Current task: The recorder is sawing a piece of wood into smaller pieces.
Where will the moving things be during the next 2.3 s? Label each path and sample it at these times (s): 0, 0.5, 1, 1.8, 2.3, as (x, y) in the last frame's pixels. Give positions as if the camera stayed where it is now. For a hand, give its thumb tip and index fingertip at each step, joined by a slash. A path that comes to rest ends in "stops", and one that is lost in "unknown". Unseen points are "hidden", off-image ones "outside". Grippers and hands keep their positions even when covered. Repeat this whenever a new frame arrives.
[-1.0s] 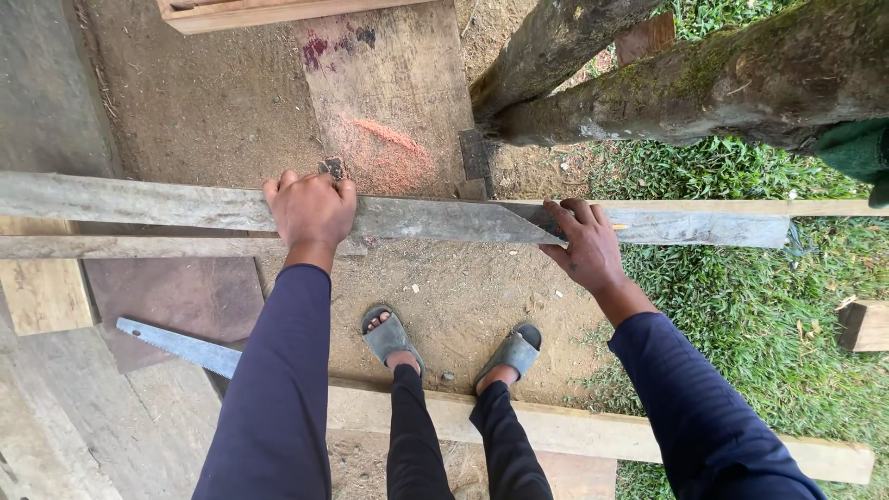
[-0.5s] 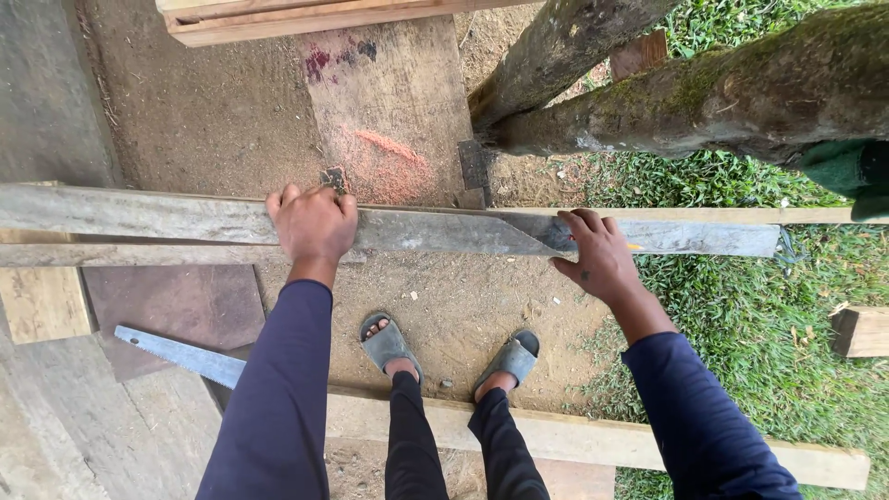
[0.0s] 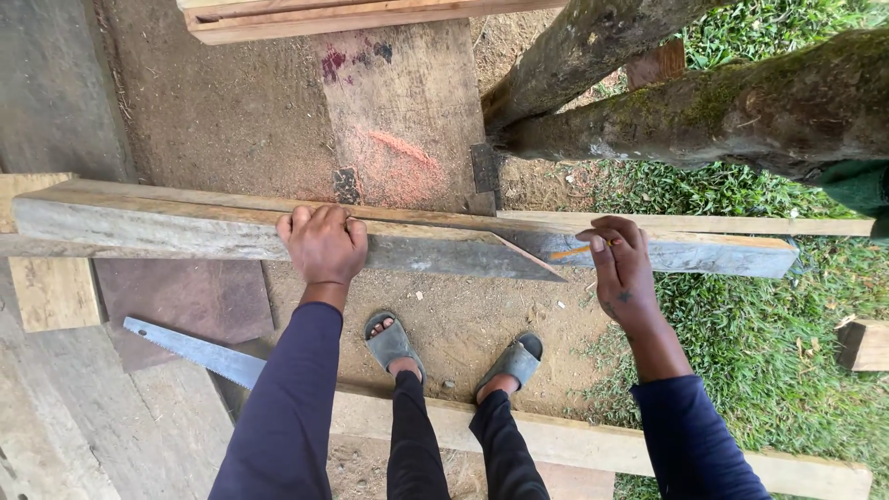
orange pencil: (579, 251) (529, 255) stops
right hand: (598, 238)/(585, 234) (530, 265)/(534, 255) (531, 267)/(524, 248) stops

